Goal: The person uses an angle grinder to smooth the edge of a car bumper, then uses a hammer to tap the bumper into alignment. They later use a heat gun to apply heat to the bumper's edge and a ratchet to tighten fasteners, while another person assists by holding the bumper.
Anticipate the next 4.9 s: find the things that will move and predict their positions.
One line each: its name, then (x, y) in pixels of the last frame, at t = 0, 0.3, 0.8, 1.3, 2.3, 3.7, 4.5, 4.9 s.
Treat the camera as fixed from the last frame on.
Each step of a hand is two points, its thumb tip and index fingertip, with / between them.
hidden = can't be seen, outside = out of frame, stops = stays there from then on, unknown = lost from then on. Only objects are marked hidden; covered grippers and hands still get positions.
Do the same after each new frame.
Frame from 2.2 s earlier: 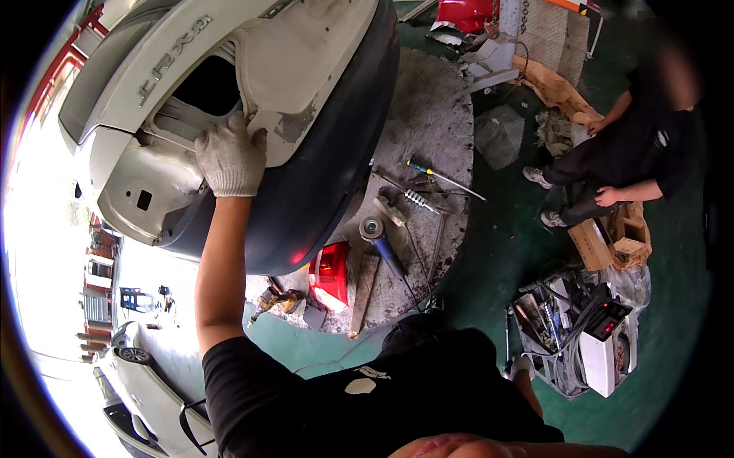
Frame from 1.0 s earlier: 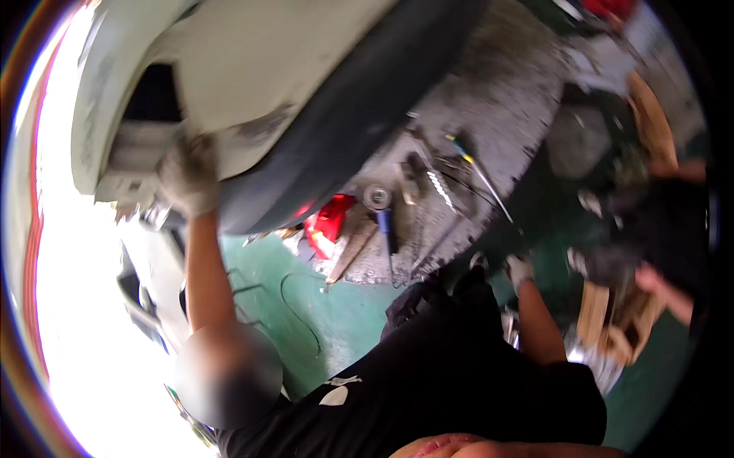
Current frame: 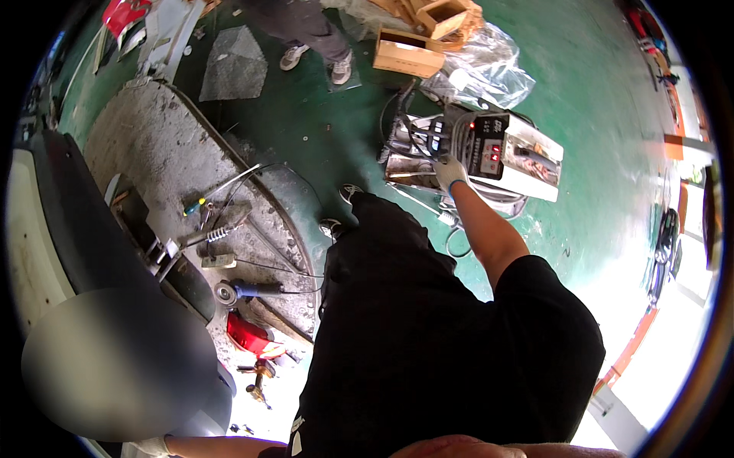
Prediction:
black spot-welding gun with brass tip: hidden (398, 141) (398, 141) (393, 155) (391, 118) (352, 64) (272, 104) outside
brass ground clamp with black cable: hidden hidden hidden hidden hidden (106, 142) (162, 231) (96, 222)
left hand: (119, 418)/(123, 428) (124, 422)/(127, 434) (123, 423)/(128, 446) (127, 383)/(120, 402) (358, 143)/(354, 135) (334, 123)/(320, 104) (226, 226)/(240, 214) (178, 258)/(178, 248)
right hand: (438, 163)/(441, 161) (407, 147)/(414, 142) (387, 139)/(392, 133) (388, 160)/(395, 163) (353, 91)/(331, 127) (331, 89)/(310, 71) (242, 130)/(240, 131) (176, 123)/(178, 107)

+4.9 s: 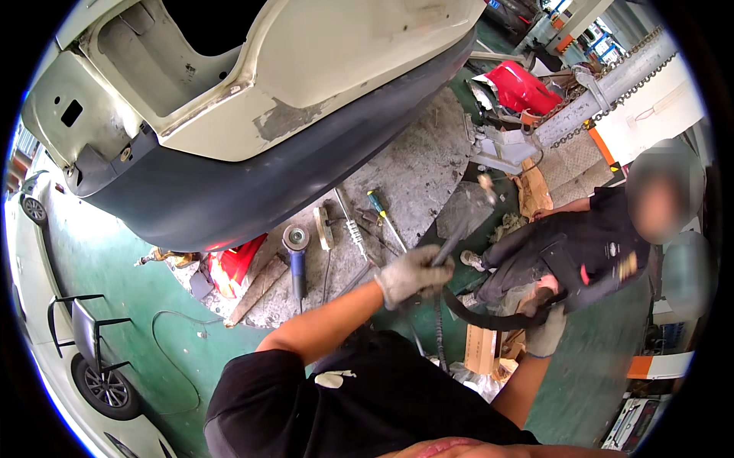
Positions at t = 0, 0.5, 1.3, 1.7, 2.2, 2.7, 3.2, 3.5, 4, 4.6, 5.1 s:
black spot-welding gun with brass tip: (579, 286) (501, 255) (463, 191) (429, 200) (464, 167) (418, 160) (360, 164) (355, 166) (458, 265) (448, 305) (435, 329)
brass ground clamp with black cable: (486, 187) (454, 253) (406, 229) (378, 227) (293, 152) (268, 145) (268, 146) (262, 145) (258, 144) (245, 148) hidden
left hand: (451, 273)/(450, 268) (460, 288)/(468, 260) (431, 239)/(414, 235) (395, 242)/(372, 216) (319, 159)/(294, 157) (286, 152)/(266, 146) (287, 154)/(266, 148) (283, 152)/(263, 148) (268, 152)/(249, 146) (259, 128)/(230, 140) (282, 155)/(243, 149)
right hand: (549, 304)/(544, 288) (498, 283)/(490, 275) (458, 213)/(444, 202) (430, 236)/(397, 214) (451, 195)/(432, 180) (393, 191)/(385, 183) (341, 188)/(344, 179) (337, 191)/(339, 185) (440, 274)/(432, 280) (434, 313)/(430, 319) (419, 337)/(414, 343)

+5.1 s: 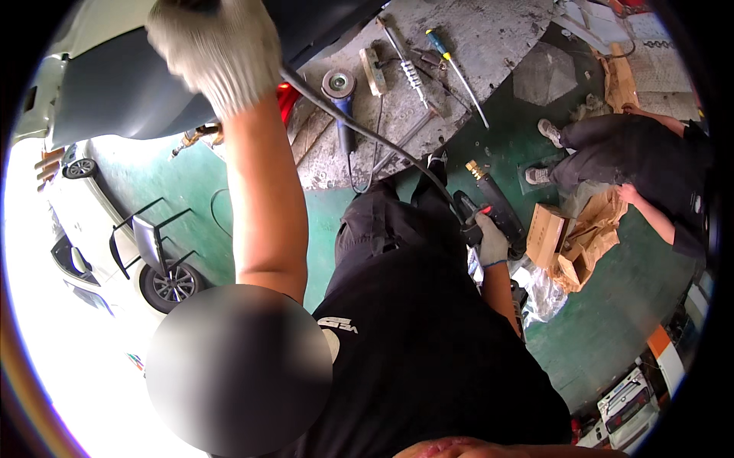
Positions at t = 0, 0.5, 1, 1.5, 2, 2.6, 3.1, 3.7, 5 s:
black spot-welding gun with brass tip: (500, 210) (487, 216) (486, 216) (490, 223) (485, 221) (485, 220) (484, 218) stops
left hand: outside (322, 184)/(317, 181) (346, 162)/(342, 158) (364, 126)/(363, 120) (374, 117)/(373, 113) (391, 123)/(392, 118) (398, 122)/(399, 116) (395, 123)/(396, 115) (424, 175)/(427, 178)
right hand: (480, 215)/(474, 221) (470, 230)/(470, 222) (468, 227)/(469, 217) (474, 234)/(473, 225) (470, 235)/(469, 224) (472, 234)/(470, 225) (472, 231)/(470, 224) (471, 228)/(469, 221) (477, 227)/(474, 219)

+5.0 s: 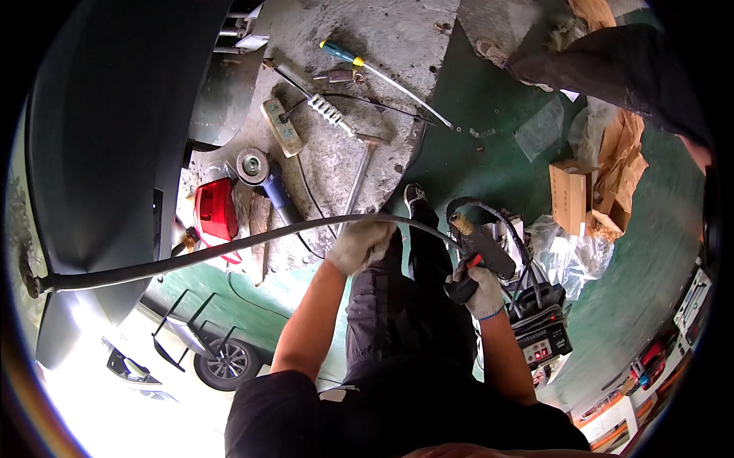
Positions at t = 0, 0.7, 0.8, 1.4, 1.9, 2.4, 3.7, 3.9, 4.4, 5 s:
black spot-welding gun with brass tip: (484, 247) (500, 259) (502, 260) (611, 226) (94, 349) (30, 180) hidden hidden hidden (46, 156)
left hand: (385, 234)/(392, 235) (383, 98)/(376, 98) (387, 106)/(382, 110) (277, 273)/(290, 265) (79, 256)/(84, 246) unknown
right hand: (472, 271)/(467, 258) (482, 281)/(480, 268) (486, 283)/(483, 270) (557, 267)/(559, 231) (206, 330)/(163, 293) (98, 252)/(81, 208) (59, 157)/(59, 107) (75, 138)/(74, 100) (59, 154)/(54, 106) (112, 255)/(96, 210)

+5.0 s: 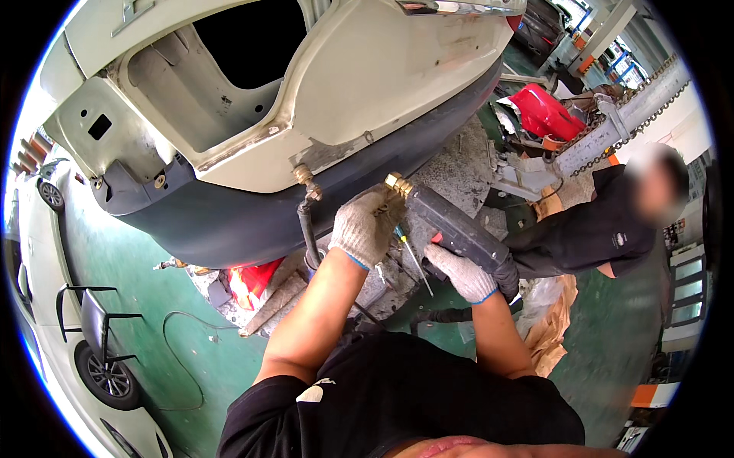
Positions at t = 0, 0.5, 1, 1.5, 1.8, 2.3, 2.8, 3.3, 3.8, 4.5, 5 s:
black spot-welding gun with brass tip: (454, 227) (455, 218) (442, 194) (440, 190) (441, 187) (442, 189) (446, 203) (448, 213) (444, 197) (439, 192) (438, 188)
small metal washers: (383, 187) (374, 169) (369, 145) (371, 145) (371, 144) (373, 145) (369, 147) (363, 164) (365, 152) stops
left hand: (377, 187)/(386, 177) (366, 167)/(371, 166) (362, 150)/(371, 145) (367, 150)/(374, 145) (367, 150)/(373, 145) (367, 152)/(374, 146) (367, 158)/(375, 152) (361, 167)/(365, 157) (359, 156)/(364, 152) (362, 155)/(370, 150) (362, 156)/(371, 150)
right hand: (427, 250)/(430, 238) (426, 244)/(429, 235) (419, 219)/(425, 208) (418, 217)/(424, 207) (419, 216)/(426, 199) (419, 219)/(424, 204) (419, 230)/(424, 218) (421, 240)/(427, 231) (417, 226)/(421, 214) (416, 219)/(421, 207) (412, 221)/(419, 202)

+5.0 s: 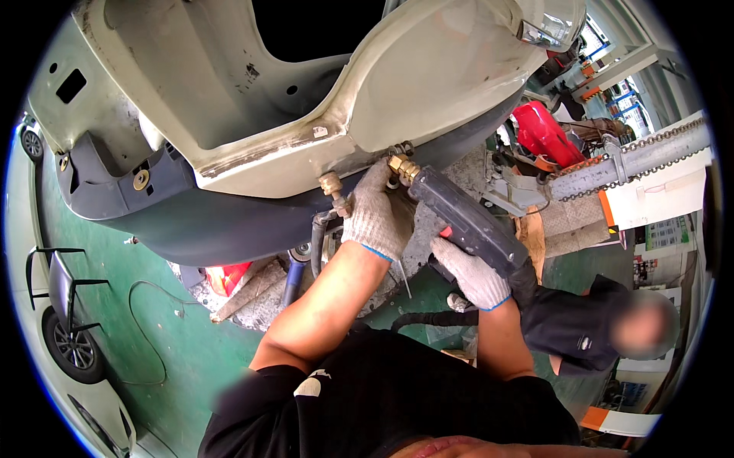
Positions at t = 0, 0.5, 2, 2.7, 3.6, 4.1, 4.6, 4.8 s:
black spot-welding gun with brass tip: (466, 218) (467, 220) (460, 234) (459, 226) (468, 223) (463, 223) stops
right hand: (433, 247)/(442, 227) (434, 249)/(441, 229) (428, 258)/(434, 250) (423, 253)/(431, 234) (433, 253)/(439, 236) stops

